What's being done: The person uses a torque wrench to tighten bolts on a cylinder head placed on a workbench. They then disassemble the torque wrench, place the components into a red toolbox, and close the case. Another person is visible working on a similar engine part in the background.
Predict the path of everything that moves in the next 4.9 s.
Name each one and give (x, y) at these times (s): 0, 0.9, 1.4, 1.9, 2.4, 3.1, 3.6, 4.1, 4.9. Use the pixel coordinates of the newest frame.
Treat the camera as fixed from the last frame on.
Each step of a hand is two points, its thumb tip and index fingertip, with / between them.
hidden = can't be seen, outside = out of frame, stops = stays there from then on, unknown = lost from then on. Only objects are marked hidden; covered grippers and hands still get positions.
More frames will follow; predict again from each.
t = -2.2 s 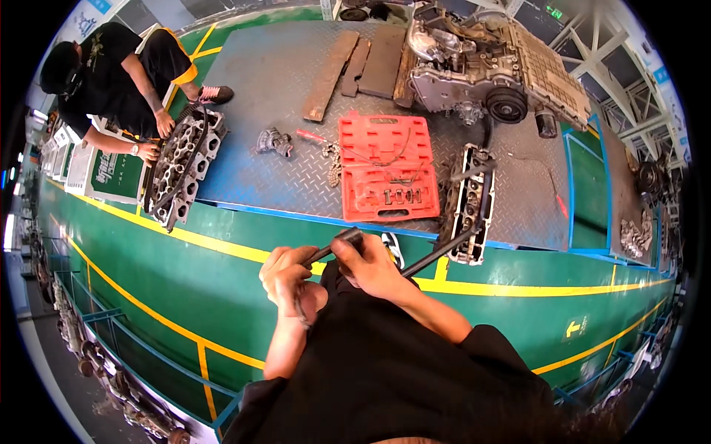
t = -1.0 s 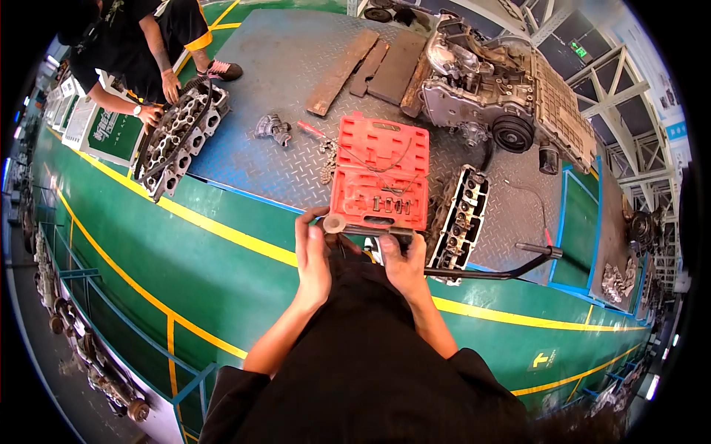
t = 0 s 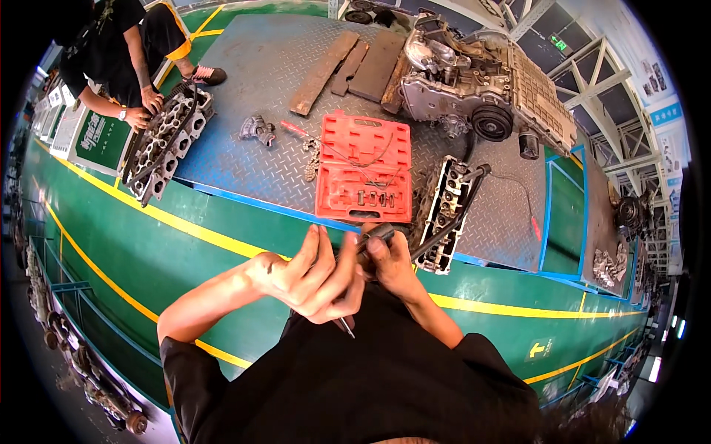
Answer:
black C-shaped valve spring compressor frame: (433, 241) (442, 233) (450, 280) (443, 250) (446, 244) (445, 263) (431, 280) (437, 252) (443, 271)
threaded screw rod with valve as cross handle: (342, 316) (322, 244) (319, 229) (320, 230) (316, 245) (309, 238) (321, 245) (335, 257) (307, 230)
left hand: (356, 303)/(344, 264) (343, 223)/(333, 249) (318, 238)/(312, 217) (311, 254)/(299, 208) (332, 278)/(328, 261) (287, 208)/(314, 217) (324, 216)/(315, 209) (334, 265)/(330, 236) (279, 285)/(310, 254)
right hand: (366, 238)/(368, 253) (333, 259)/(346, 239) (340, 249)/(355, 242) (366, 219)/(366, 233) (379, 226)/(374, 238) (332, 242)/(340, 233) (331, 255)/(345, 251) (375, 240)/(375, 255) (342, 239)/(358, 246)

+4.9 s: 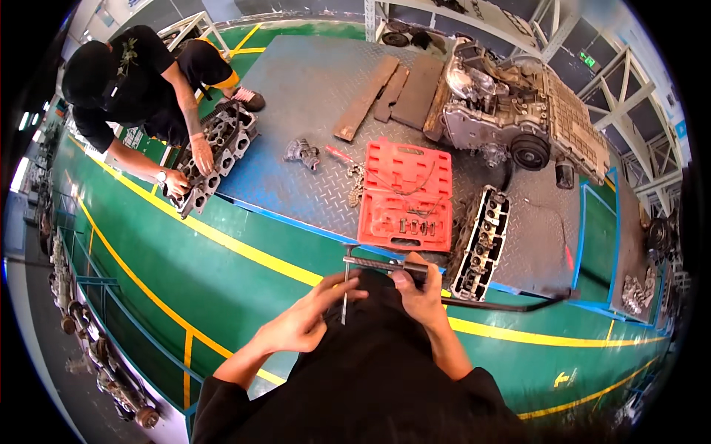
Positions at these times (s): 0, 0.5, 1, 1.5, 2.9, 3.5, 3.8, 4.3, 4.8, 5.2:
black C-shaped valve spring compressor frame: (480, 305) (450, 284) (456, 300) (459, 304) (447, 279) (474, 299) (465, 285) (458, 285) (470, 282) (461, 288)
threaded screw rod with valve as cross handle: (355, 261) (341, 310) (331, 293) (337, 294) (350, 299) (367, 257) (363, 294) (361, 300) (350, 298) (339, 285)
left hand: (324, 311)/(358, 285) (358, 348)/(332, 320) (326, 297)/(338, 284) (325, 263)/(340, 296) (342, 292)/(345, 295) (342, 293)/(355, 290) (365, 337)/(374, 327) (377, 314)/(363, 291) (340, 259)/(355, 309) (335, 262)/(335, 261)
right hand: (388, 271)/(402, 279) (375, 295)/(378, 298) (365, 289)/(374, 295) (355, 313)/(379, 304) (384, 283)/(385, 290) (400, 261)/(407, 269) (400, 275)/(404, 284) (390, 286)/(395, 294) (375, 304)/(389, 293) (380, 284)/(390, 281)

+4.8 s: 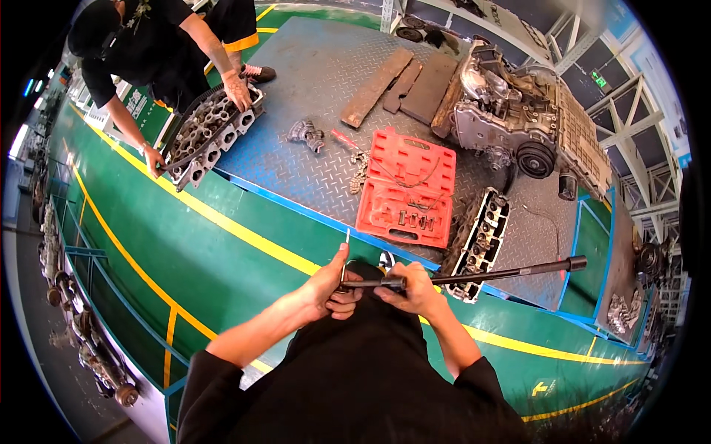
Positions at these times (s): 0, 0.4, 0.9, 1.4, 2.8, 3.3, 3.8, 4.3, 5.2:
black C-shaped valve spring compressor frame: (472, 277) (464, 282) (452, 268) (458, 270) (458, 278) (448, 266) (451, 265) (463, 276) (462, 280)
threaded screw rod with valve as cross handle: (350, 284) (342, 269) (339, 290) (341, 276) (344, 272) (333, 280) (348, 282) (345, 266) (350, 278)
left hand: (343, 243)/(354, 296) (341, 245)/(340, 244) (345, 307)/(345, 276) (317, 265)/(343, 270) (342, 273)/(338, 265) (315, 245)/(308, 221) (349, 298)/(350, 273) (327, 247)/(341, 261) (356, 289)/(343, 264)
right hand: (374, 292)/(390, 282) (382, 272)/(392, 270) (370, 281)/(381, 277) (369, 279)/(386, 269) (377, 265)/(381, 271) (362, 265)/(372, 265) (374, 271)/(377, 268) (371, 267)/(388, 265) (394, 279)/(386, 271)

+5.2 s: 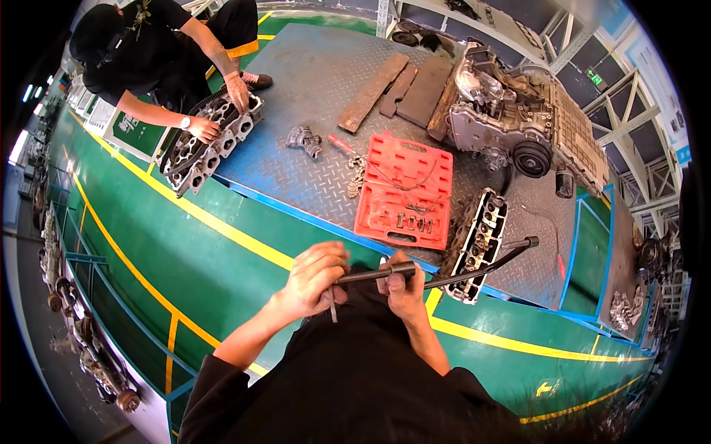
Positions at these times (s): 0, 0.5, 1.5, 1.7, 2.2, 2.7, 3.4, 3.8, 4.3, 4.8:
threaded screw rod with valve as cross handle: (347, 279) (355, 260) (356, 261) (361, 263) (348, 279) (347, 269) (343, 273) (347, 289) (341, 289) (347, 294)
left hand: (353, 289)/(339, 265) (347, 262)/(354, 258) (349, 244)/(328, 224) (354, 249)/(352, 237) (349, 283)/(353, 269) (335, 256)/(328, 243) (347, 294)/(345, 260) (344, 298)/(341, 272) (338, 306)/(344, 269) (344, 303)/(346, 275)
right hand: (390, 278)/(383, 272) (389, 261)/(396, 267) (395, 259)/(401, 267) (404, 258)/(403, 269) (387, 266)/(390, 275) (386, 263)/(393, 267) (382, 266)/(387, 276) (387, 271)/(383, 282) (393, 273)/(391, 282) (391, 277)/(387, 284)

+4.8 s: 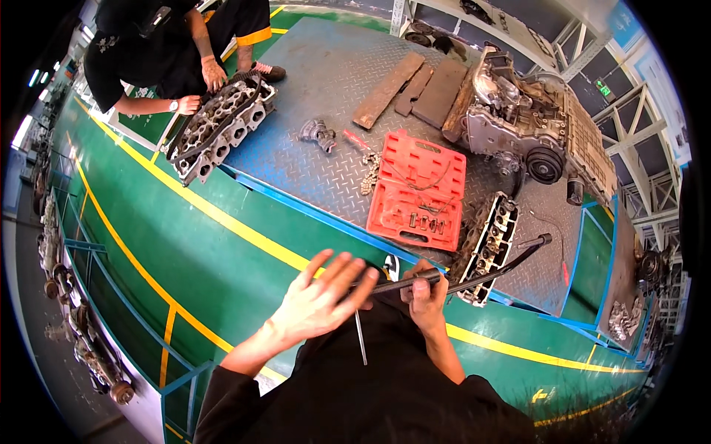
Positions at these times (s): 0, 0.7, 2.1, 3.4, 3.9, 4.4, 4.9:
black C-shaped valve spring compressor frame: (475, 281) (477, 296) (472, 281) (468, 275) (480, 291) (477, 280) (475, 262)
threaded screw rod with valve as cross handle: (371, 292) (356, 284) (363, 288) (370, 288) (362, 269) (371, 285) (388, 280)
left hand: (366, 302)/(372, 272) (353, 266)/(372, 276) (367, 282)/(357, 273) (351, 305)/(374, 294) (347, 243)/(367, 263) (354, 280)/(371, 268) (377, 305)/(383, 272)
right hand: (416, 276)/(408, 283) (396, 280)/(404, 282) (404, 270)/(405, 282) (401, 270)/(402, 281) (404, 266)/(411, 274) (414, 267)/(413, 274) (420, 259)/(412, 265)

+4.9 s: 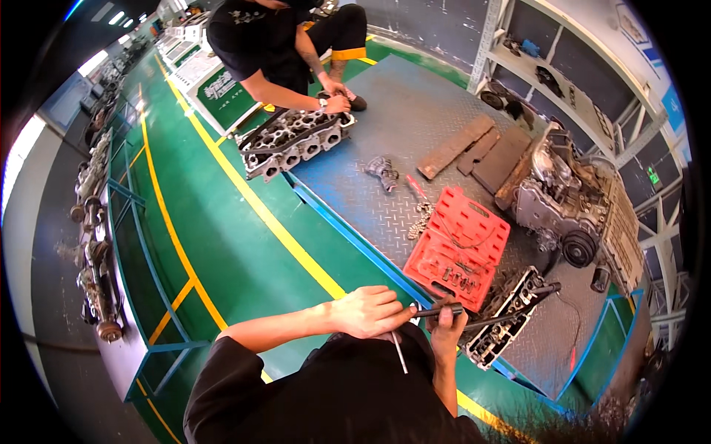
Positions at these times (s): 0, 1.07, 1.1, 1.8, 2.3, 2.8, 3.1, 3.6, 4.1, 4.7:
black C-shaped valve spring compressor frame: (491, 321) (491, 316) (491, 317) (489, 326) (477, 321) (476, 340) (475, 337) (471, 333) stops
threaded screw rod with valve as cross handle: (413, 315) (397, 309) (400, 310) (388, 302) (382, 311) (375, 306) (370, 311) (363, 313) (367, 320) (350, 285)
left hand: (396, 335)/(411, 307) (386, 317)/(397, 294) (385, 325)/(398, 307) (384, 280)/(401, 293) (377, 327)/(390, 313) (367, 294)/(372, 275) (352, 307)/(370, 298) (357, 304)/(372, 308) (362, 326)/(384, 318) (339, 286)/(338, 297)
right hand: (445, 305)/(436, 310) (432, 308)/(431, 305) (432, 309)/(432, 305) (434, 302)/(434, 308) (428, 303)/(423, 304) (417, 306)/(417, 314) (425, 309)/(420, 313) (416, 309)/(415, 315) (421, 311)/(415, 317) (452, 308)/(440, 323)

